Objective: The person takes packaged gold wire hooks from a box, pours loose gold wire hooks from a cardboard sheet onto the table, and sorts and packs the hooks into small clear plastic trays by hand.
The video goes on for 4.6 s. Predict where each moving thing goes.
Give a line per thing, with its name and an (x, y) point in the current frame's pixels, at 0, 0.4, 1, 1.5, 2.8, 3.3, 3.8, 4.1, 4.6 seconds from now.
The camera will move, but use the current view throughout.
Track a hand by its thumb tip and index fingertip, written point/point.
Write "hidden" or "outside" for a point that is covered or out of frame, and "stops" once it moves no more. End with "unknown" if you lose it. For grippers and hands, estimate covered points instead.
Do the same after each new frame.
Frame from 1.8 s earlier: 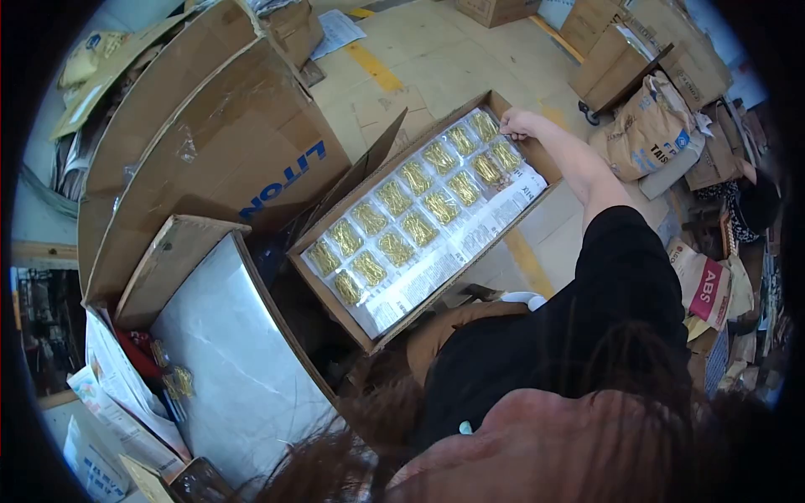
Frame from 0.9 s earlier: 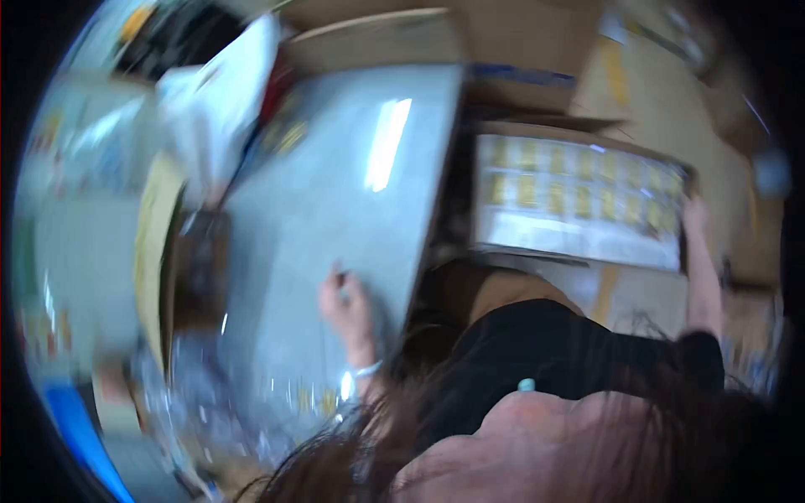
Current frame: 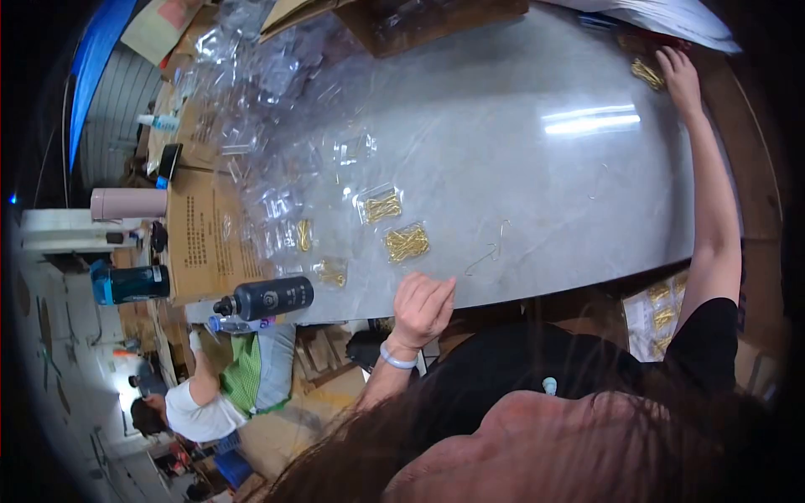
clear plastic tray of gold hooks: (646, 74) (646, 74) (647, 78) (653, 159) (715, 242) (638, 317) stops
clear plastic tray of gold hooks: (630, 44) (630, 44) (627, 47) (625, 115) (599, 182) (588, 180) (583, 184) (592, 202) (659, 337)
clear plastic tray of gold hooks: hidden hidden hidden (661, 111) (633, 235) stops
left hand: (449, 289)/(451, 280) (422, 248)/(391, 204) (439, 246)/(401, 191) (441, 249)/(415, 193) (586, 173)/(582, 168) (574, 172)/(575, 168) (569, 180)/(572, 174) (582, 202)/(582, 190) (654, 326)/(654, 322)
right hand: (659, 52)/(664, 44) (660, 52)/(661, 39) (632, 53)/(640, 39) (634, 126)/(635, 98) (729, 245)/(723, 241) (652, 317)/(649, 315) (650, 310)/(648, 312) (663, 317)/(662, 319) (678, 350)/(673, 338)

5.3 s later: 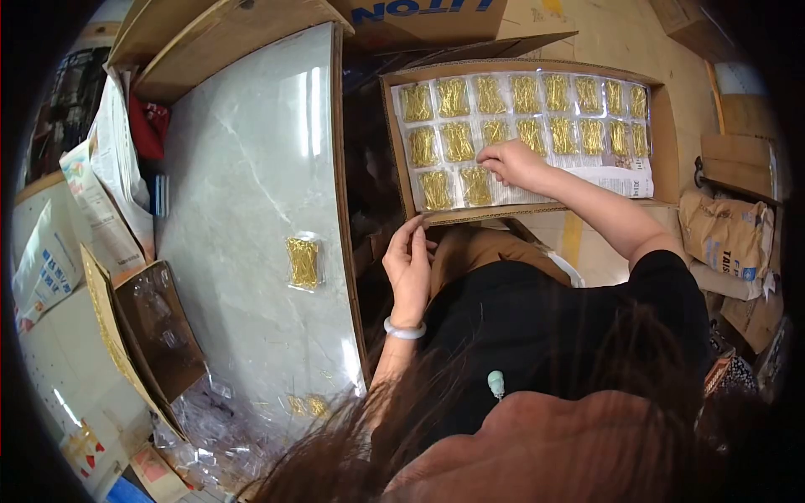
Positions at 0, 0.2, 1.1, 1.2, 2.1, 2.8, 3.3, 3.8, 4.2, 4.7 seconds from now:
clear plastic tray of gold hooks: (303, 262) (303, 262) (333, 250) (355, 235) (514, 181) (511, 180) (509, 181) (508, 183) hidden hidden
left hand: (420, 229)/(421, 217) (412, 251)/(413, 238) (359, 256)/(291, 250) (383, 245)/(308, 234) (508, 238)/(490, 195) (500, 227)/(496, 203) (504, 230)/(496, 206) (485, 238)/(476, 214) (381, 343)/(369, 343) (354, 416)/(344, 421)
right hand: (484, 164)/(479, 161) (484, 164)/(482, 155) (336, 222)/(334, 223) (366, 206)/(363, 209) (525, 162)/(519, 162) (521, 162)/(517, 157) (519, 165)/(519, 158) (517, 177)/(518, 168) (458, 197)/(458, 192) (352, 356)/(296, 338)

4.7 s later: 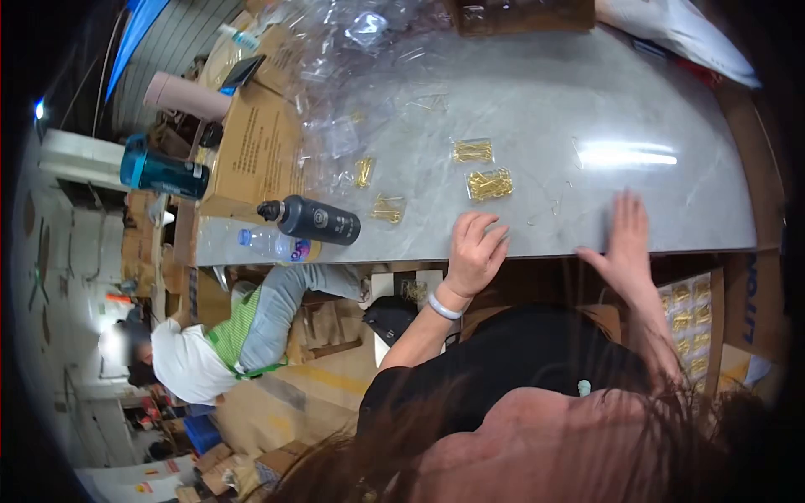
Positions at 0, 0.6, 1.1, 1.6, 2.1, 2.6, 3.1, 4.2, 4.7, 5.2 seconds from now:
flat brown cardboard sheet: outside outside outside outside outside outside (593, 90) (590, 184) (697, 285) (710, 246)
pile of loose gold wire hooks: outside outside outside outside outside outside (571, 40) (593, 86) stops
left hand: (503, 239)/(503, 228) (407, 162)/(369, 161) (439, 175)/(411, 151) outside outside outside (433, 163)/(425, 133) (425, 236)/(430, 203) (564, 279)/(575, 223) (563, 239)/(573, 216)
right hand: (585, 246)/(617, 194) (529, 165)/(538, 128) (532, 161)/(543, 128) outside outside outside (724, 219)/(717, 192) (692, 298)/(684, 275) (713, 401)/(718, 379) (728, 365)/(730, 343)

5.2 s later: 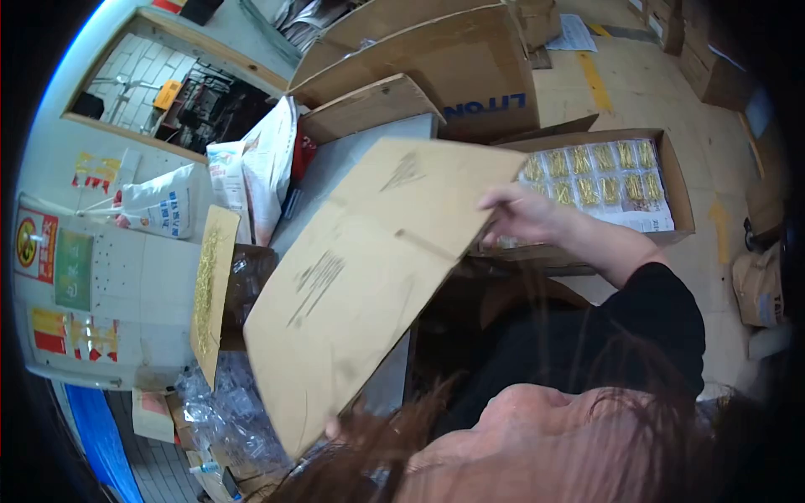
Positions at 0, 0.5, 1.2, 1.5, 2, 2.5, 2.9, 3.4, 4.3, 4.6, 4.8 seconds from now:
flat brown cardboard sheet: (358, 270) (478, 126) (536, 93) (555, 114) (582, 115) (583, 115) (558, 111) (529, 99) (543, 135) (530, 138) (529, 134)
left hand: (335, 403)/(331, 387) (381, 238)/(389, 197) (295, 260)/(324, 222) (342, 270)/(311, 229) (300, 317)/(282, 247) (308, 316)/(267, 242) (340, 330)/(345, 262) (373, 356)/(372, 321) (385, 337)/(387, 304) (386, 343)/(385, 317) (384, 345)/(381, 327)
right hand: (480, 198)/(462, 199) (631, 109)/(629, 113) (653, 86)/(651, 88) (656, 104)/(654, 105) (672, 96)/(671, 98) (669, 92)/(669, 94) (642, 76)/(634, 81) (575, 59)/(581, 41) (591, 120)/(595, 118) (569, 128)/(571, 126) (508, 122)/(505, 118)

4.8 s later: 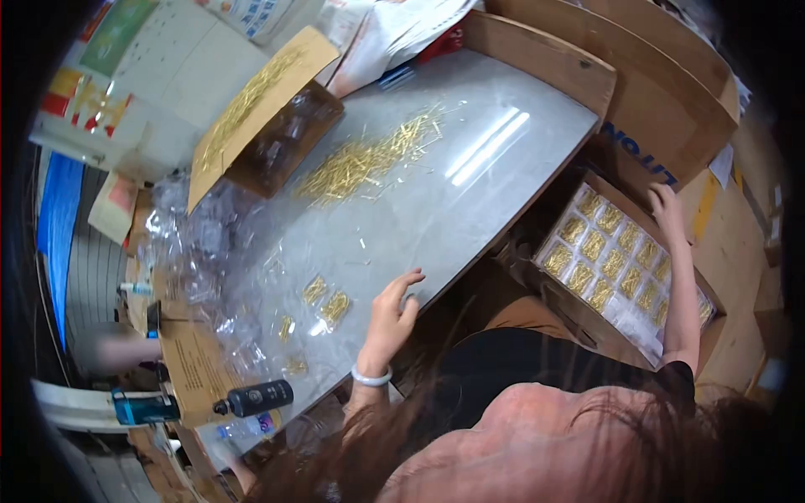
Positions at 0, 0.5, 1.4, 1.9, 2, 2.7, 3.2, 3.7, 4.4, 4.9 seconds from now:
left hand: (412, 298)/(420, 277) (434, 300)/(405, 270) (432, 300)/(406, 272) (421, 212)/(408, 185) (411, 206)/(396, 183) (434, 225)/(415, 196) (386, 202)/(364, 188) (422, 269)/(399, 245) (420, 280)/(393, 257) (428, 280)/(389, 253)
right hand: (652, 193)/(651, 186) (420, 113)/(427, 88) (439, 158)/(440, 147) (428, 200)/(431, 177) (438, 192)/(443, 169) (453, 180)/(455, 151) (436, 226)/(427, 205) (434, 203)/(431, 179) (421, 241)/(411, 232) (412, 243)/(398, 232)

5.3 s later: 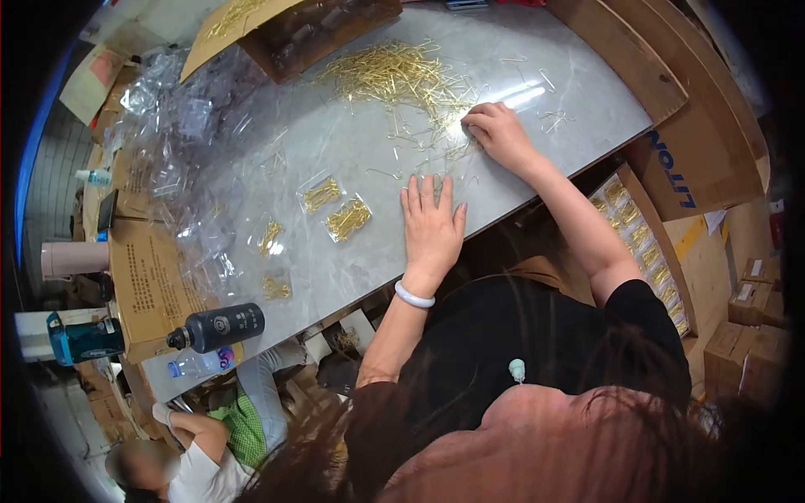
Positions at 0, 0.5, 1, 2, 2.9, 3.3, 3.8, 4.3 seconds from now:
left hand: (463, 208)/(444, 180) (461, 206)/(438, 177) (461, 210)/(443, 181) (444, 217)/(425, 193) (440, 212)/(427, 190) (436, 209)/(429, 194) (447, 212)/(426, 187) (447, 215)/(427, 187)
right hand: (471, 130)/(465, 119) (452, 186)/(444, 177) (480, 181)/(472, 160) (439, 140)/(431, 127) (445, 167)/(443, 162) (463, 157)/(463, 157) (483, 172)/(469, 150) (470, 196)/(459, 166)

